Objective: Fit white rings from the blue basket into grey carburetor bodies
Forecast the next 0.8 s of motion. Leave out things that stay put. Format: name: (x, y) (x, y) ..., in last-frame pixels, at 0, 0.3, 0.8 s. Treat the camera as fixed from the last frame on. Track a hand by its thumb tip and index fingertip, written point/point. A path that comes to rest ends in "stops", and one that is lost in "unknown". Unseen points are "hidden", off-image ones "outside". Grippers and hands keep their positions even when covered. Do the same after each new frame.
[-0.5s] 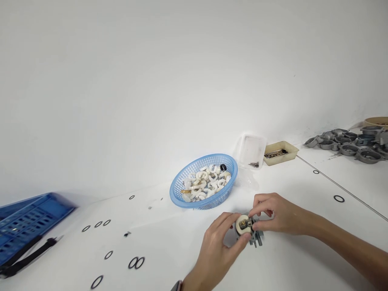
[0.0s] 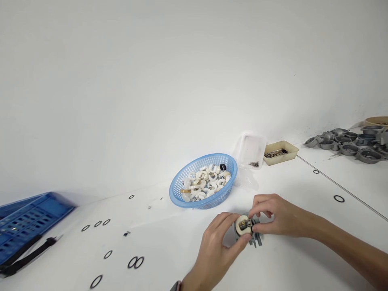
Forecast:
left hand: (246, 231)/(246, 223) (246, 231)/(247, 222) (236, 223)/(237, 213)
right hand: (254, 229)/(248, 227) (254, 228)/(249, 227) (249, 251)/(235, 216)

